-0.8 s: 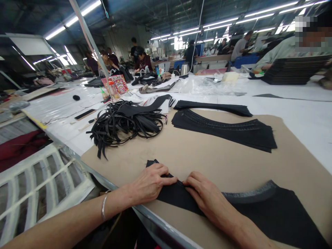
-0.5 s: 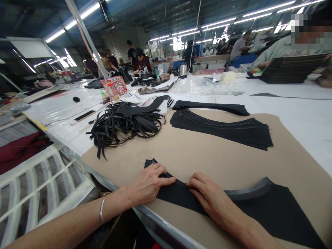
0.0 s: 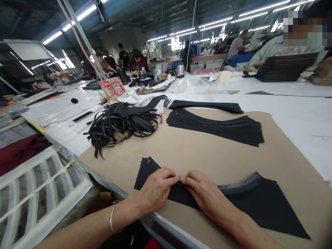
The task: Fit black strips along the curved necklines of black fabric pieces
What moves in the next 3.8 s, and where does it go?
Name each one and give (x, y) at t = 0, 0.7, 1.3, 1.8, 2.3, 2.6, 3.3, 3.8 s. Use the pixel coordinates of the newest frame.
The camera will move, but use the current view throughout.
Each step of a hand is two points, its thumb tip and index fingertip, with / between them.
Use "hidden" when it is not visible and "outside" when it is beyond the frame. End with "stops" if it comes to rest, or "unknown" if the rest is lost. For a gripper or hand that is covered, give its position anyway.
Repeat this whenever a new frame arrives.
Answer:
black fabric piece with curved neckline: (203, 198) (200, 205) (201, 207) (201, 206) (201, 208) (201, 208) (200, 215) (203, 216)
left hand: (171, 182)/(181, 181) (166, 186)/(177, 185) (174, 196)/(187, 189) (177, 197)/(191, 190) (191, 195)/(202, 194) (193, 200)/(205, 198) (193, 200)/(202, 198) (195, 199)/(209, 205)
right hand: (187, 186)/(183, 190) (187, 191)/(184, 193) (197, 195)/(197, 200) (205, 197)/(203, 202) (206, 198)/(206, 197) (212, 200)/(214, 201) (212, 208)/(209, 201) (218, 208)/(214, 208)

